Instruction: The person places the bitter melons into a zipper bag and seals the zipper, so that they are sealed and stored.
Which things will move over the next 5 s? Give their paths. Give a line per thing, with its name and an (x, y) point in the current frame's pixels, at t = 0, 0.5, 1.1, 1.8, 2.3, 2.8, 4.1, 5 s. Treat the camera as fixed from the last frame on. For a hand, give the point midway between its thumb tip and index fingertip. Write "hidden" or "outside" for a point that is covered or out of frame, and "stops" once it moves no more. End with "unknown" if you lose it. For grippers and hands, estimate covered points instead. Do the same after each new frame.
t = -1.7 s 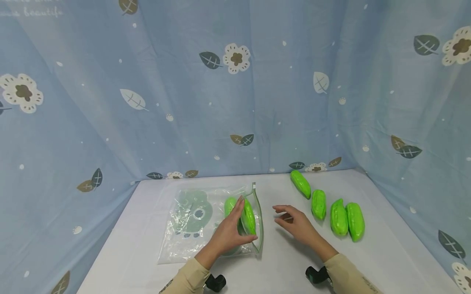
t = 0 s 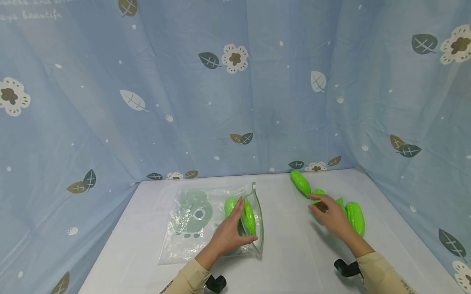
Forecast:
green bitter melon: (319, 203) (318, 204) (319, 204) (316, 206) (307, 210) (297, 213) (285, 216) (283, 217)
right hand: (309, 202) (315, 202) (316, 204) (313, 207) (304, 211) (294, 215) (283, 218) (282, 220)

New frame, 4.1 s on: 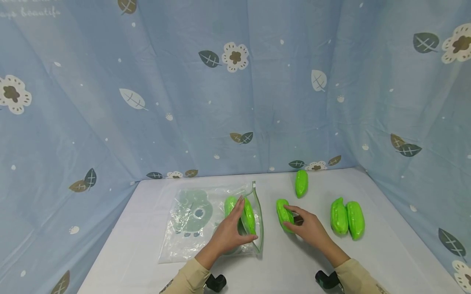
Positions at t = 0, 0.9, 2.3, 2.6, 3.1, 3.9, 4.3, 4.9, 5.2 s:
green bitter melon: (286, 216) (283, 217) (268, 216) (264, 216) (261, 215) (257, 216) (254, 217) (249, 218) (249, 218)
right hand: (283, 217) (282, 219) (266, 219) (262, 219) (259, 216) (256, 216) (252, 216) stops

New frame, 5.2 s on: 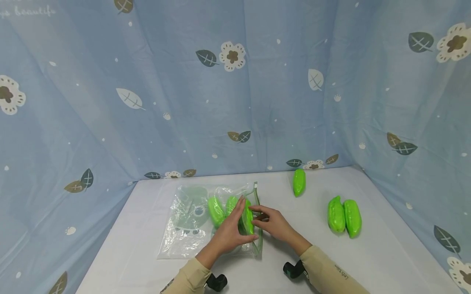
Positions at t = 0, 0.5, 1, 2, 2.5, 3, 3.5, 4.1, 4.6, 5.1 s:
green bitter melon: (299, 182) (299, 182) (299, 182) (299, 182) (299, 182) (298, 182) (299, 182) (297, 187) (296, 196) (292, 206)
right hand: (248, 216) (256, 216) (269, 211) (293, 197) (298, 191) (300, 184) (297, 180) (295, 185) (293, 194) (290, 205)

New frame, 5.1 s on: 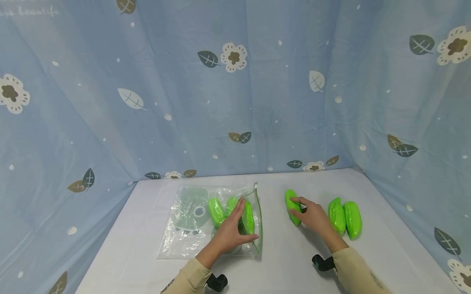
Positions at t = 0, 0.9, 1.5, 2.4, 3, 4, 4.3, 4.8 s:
green bitter melon: (293, 207) (288, 219) (287, 221) (286, 221) (282, 220) (269, 220) (265, 219) (262, 217)
right hand: (290, 206) (286, 219) (285, 220) (284, 220) (280, 220) (267, 221) (263, 219) (259, 217)

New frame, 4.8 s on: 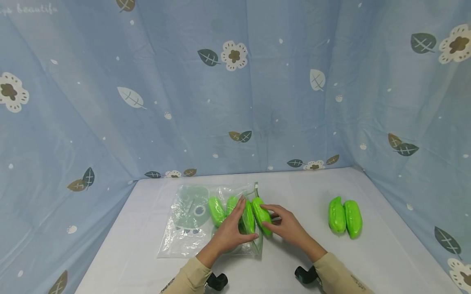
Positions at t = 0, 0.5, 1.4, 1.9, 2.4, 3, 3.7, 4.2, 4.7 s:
green bitter melon: (262, 216) (260, 216) (254, 215) (253, 215) stops
right hand: (260, 216) (259, 214) (254, 214) (250, 213) (248, 213) (248, 214) (251, 214) (260, 215) (271, 217)

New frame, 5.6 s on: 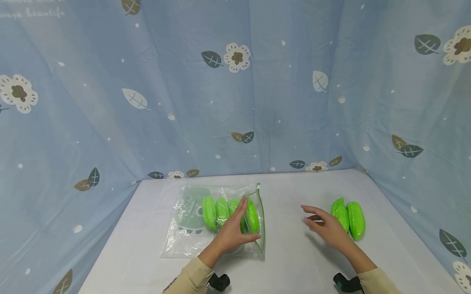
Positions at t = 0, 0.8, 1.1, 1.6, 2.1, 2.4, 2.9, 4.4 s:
green bitter melon with pointed tip: (340, 216) (339, 217) (337, 216) (337, 215) (334, 215) (327, 215) (305, 215) (282, 218)
right hand: (303, 215) (333, 213) (339, 216) (337, 219) (333, 220) (326, 220) (305, 222) (281, 224)

